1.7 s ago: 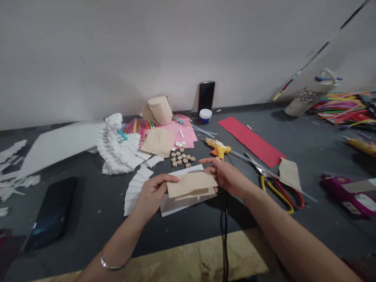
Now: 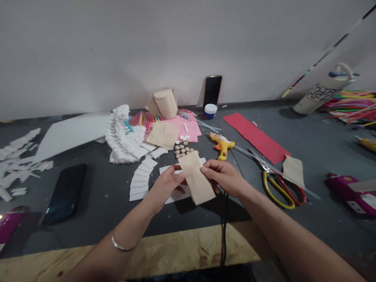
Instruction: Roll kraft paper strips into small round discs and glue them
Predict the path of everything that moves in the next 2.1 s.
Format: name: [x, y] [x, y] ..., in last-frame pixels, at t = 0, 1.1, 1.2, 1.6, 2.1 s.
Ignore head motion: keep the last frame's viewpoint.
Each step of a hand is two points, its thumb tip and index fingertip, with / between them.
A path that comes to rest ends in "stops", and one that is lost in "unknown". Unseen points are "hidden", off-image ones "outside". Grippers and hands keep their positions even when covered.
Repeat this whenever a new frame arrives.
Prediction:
beige kraft paper piece: [196, 178] [191, 183] [187, 177] [182, 173] [183, 176]
scissors with yellow and red handles: [275, 179] [275, 179] [275, 179] [270, 171] [278, 186]
left hand: [187, 171]/[187, 169] [192, 177]/[189, 172] [190, 174]/[186, 168] [183, 166]/[184, 162] [181, 170]/[187, 168]
right hand: [200, 168]/[204, 176] [192, 176]/[200, 178] [195, 171]/[200, 176] [268, 177]/[269, 179] [279, 194]/[279, 186]

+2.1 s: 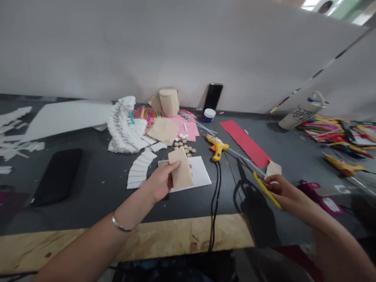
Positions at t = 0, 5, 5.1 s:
beige kraft paper piece: [181, 169] [187, 176] [196, 188]
scissors with yellow and red handles: [263, 183] hidden [261, 207]
left hand: [180, 163]/[186, 162] [192, 175]/[194, 176] [199, 189]/[200, 189]

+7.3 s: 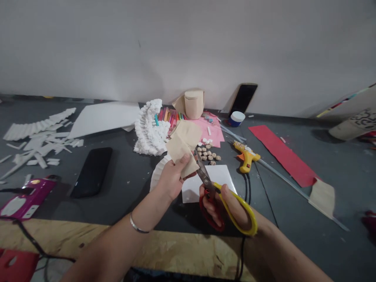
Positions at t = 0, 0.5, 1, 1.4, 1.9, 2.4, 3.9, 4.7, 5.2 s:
beige kraft paper piece: [182, 155] [180, 153] [180, 152] [185, 155] [186, 155] [185, 156] [188, 164] [192, 167] [194, 172]
scissors with yellow and red handles: [216, 194] [223, 192] [226, 190] [241, 183] [262, 184] [255, 187] [254, 183] [256, 182] [263, 182]
left hand: [191, 154]/[191, 153] [194, 157]/[192, 153] [194, 156]/[189, 154] [200, 160]/[194, 158] [200, 160]/[192, 157] [192, 153]/[188, 152] [194, 155]/[191, 155] [200, 158]/[195, 159] [202, 161]/[196, 160]
right hand: [223, 183]/[201, 197] [227, 178]/[204, 196] [225, 180]/[203, 195] [229, 176]/[204, 194] [225, 174]/[204, 192] [220, 178]/[202, 192] [224, 178]/[200, 179] [223, 175]/[201, 173] [229, 173]/[204, 167]

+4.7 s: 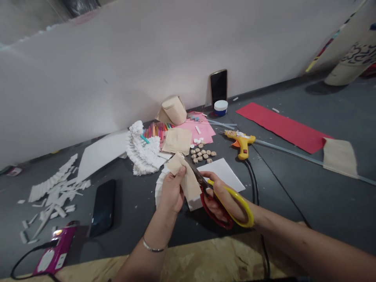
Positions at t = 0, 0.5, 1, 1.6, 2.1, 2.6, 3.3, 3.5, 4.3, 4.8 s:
beige kraft paper piece: [185, 176] [189, 180] [190, 181] [191, 181] [190, 181] [194, 178] [167, 191] [169, 194] [184, 188] [187, 186]
scissors with yellow and red handles: [211, 190] [214, 191] [214, 188] [215, 186] [215, 188] [231, 160] [233, 147] stops
left hand: [188, 166]/[187, 166] [191, 168]/[189, 167] [191, 168]/[191, 167] [194, 170]/[193, 169] [196, 172]/[194, 169] [195, 170]/[196, 170] [158, 188]/[164, 179] [160, 191]/[167, 180] [162, 190]/[172, 183] [171, 189]/[177, 183]
right hand: [211, 178]/[197, 178] [214, 174]/[198, 171] [211, 178]/[200, 170] [215, 174]/[199, 171] [213, 174]/[198, 170] [219, 161]/[220, 150] [205, 164]/[204, 159] [185, 195]/[190, 192] [196, 176]/[197, 178] [194, 176]/[189, 173]

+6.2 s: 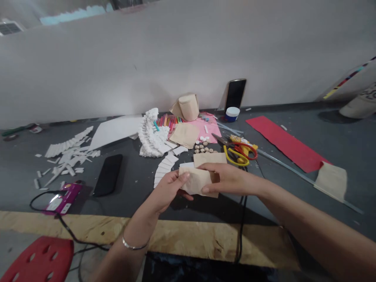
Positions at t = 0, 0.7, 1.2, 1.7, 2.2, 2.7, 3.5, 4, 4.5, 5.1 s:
left hand: [191, 173]/[195, 174] [191, 186]/[195, 188] [190, 181]/[190, 183] [188, 181]/[186, 184] [187, 181]/[185, 184] [188, 181]/[185, 184] [190, 183]/[189, 183] [189, 181]/[186, 183] [190, 180]/[184, 183] [188, 178]/[190, 178]
right hand: [203, 183]/[198, 172] [222, 184]/[216, 184] [221, 182]/[220, 182] [221, 179]/[225, 182] [221, 179]/[223, 181] [221, 178]/[226, 183] [220, 182]/[221, 182] [222, 179]/[224, 183] [221, 180]/[227, 186] [221, 181]/[227, 184]

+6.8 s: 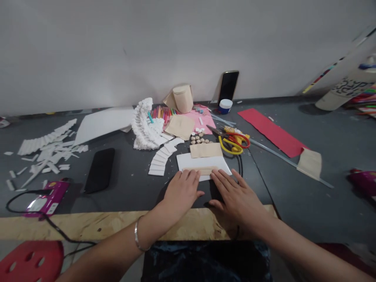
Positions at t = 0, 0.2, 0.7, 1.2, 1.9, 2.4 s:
left hand: [200, 193]/[199, 173] [188, 189]/[187, 172] [201, 180]/[200, 175] [201, 176]/[199, 174] [199, 172]/[201, 169] [196, 170]/[198, 170]
right hand: [210, 198]/[210, 176] [210, 196]/[209, 176] [214, 182]/[212, 175] [209, 175]/[213, 172] [211, 170]/[213, 171] [210, 170]/[210, 171]

